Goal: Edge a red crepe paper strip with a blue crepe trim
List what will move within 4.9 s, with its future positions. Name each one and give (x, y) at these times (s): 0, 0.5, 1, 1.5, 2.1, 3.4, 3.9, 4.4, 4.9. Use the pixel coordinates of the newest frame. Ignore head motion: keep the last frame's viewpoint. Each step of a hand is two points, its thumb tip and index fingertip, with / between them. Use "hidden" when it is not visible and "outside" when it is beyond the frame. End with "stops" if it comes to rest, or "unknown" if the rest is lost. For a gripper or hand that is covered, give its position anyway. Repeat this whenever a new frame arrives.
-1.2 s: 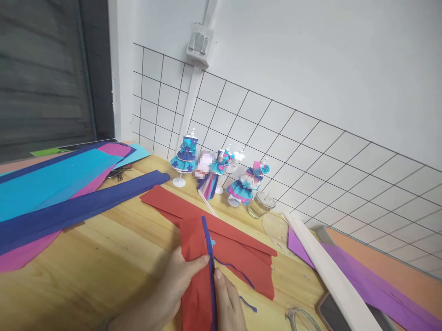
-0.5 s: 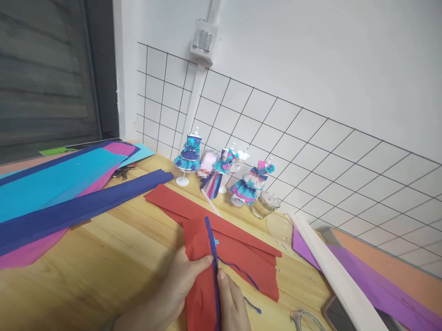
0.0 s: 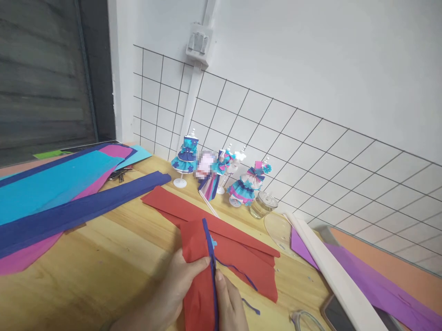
left hand: (214, 254)/(212, 242) (212, 254)/(211, 245) (214, 252)/(212, 244) (214, 252)/(212, 245) (220, 262)/(217, 254) (221, 266)/(218, 258) stops
right hand: (219, 274)/(211, 269) (218, 270)/(209, 265) (219, 268)/(208, 264) (218, 273)/(210, 270) (225, 272)/(213, 268) (224, 268)/(215, 269) stops

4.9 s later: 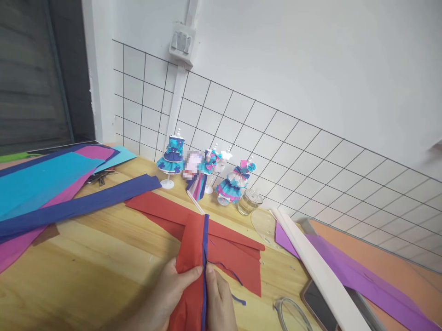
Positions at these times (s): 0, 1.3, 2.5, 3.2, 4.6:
red crepe strip with blue trim: (192, 275) (184, 278) (185, 279) (182, 280) (185, 285)
left hand: (207, 264)/(205, 258) (200, 253)/(198, 243) (199, 255)/(199, 244) (198, 249)/(198, 241) (201, 258)/(201, 252)
right hand: (210, 264)/(199, 268) (203, 271)/(196, 270) (204, 271)/(197, 267) (202, 267)/(189, 274) (206, 270)/(197, 269)

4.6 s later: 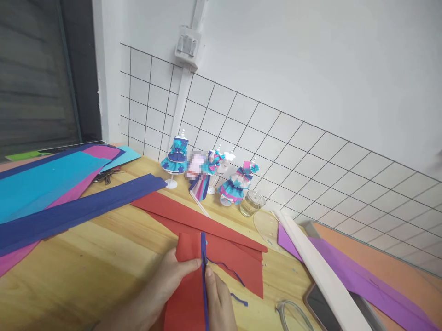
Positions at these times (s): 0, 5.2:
red crepe strip with blue trim: (188, 284) (185, 295)
left hand: (204, 258)/(204, 252) (188, 273)/(194, 279)

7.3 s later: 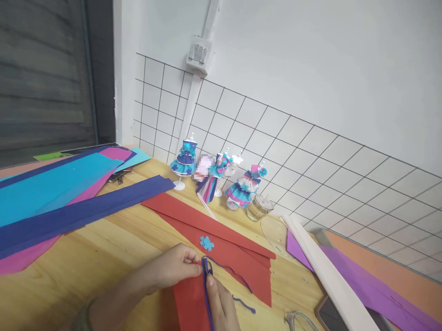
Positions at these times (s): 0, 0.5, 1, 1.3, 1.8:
red crepe strip with blue trim: (193, 301) (193, 300) (194, 300) (193, 299) (214, 289)
yellow-handled thread snips: (209, 273) (209, 272) (209, 271) (222, 284) hidden
left hand: (209, 267)/(197, 278) (207, 270)/(198, 278) (209, 269)/(199, 277) (208, 268)/(197, 277) (218, 260)/(225, 252)
right hand: (208, 282)/(203, 271) (208, 277)/(202, 271) (208, 273)/(195, 278) (231, 262)/(206, 277) unknown

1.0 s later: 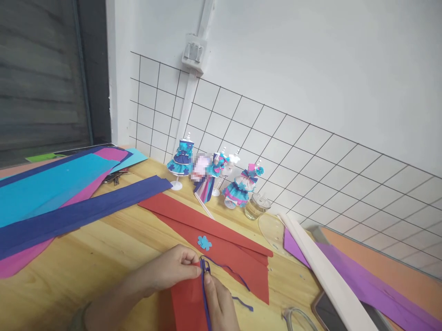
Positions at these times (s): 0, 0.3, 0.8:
red crepe strip with blue trim: (191, 300) (190, 299) (211, 289)
yellow-handled thread snips: (207, 271) (219, 283) hidden
left hand: (206, 269)/(196, 277) (205, 268)/(194, 277) (214, 260)/(222, 252)
right hand: (205, 273)/(192, 278) (228, 261)/(203, 276) unknown

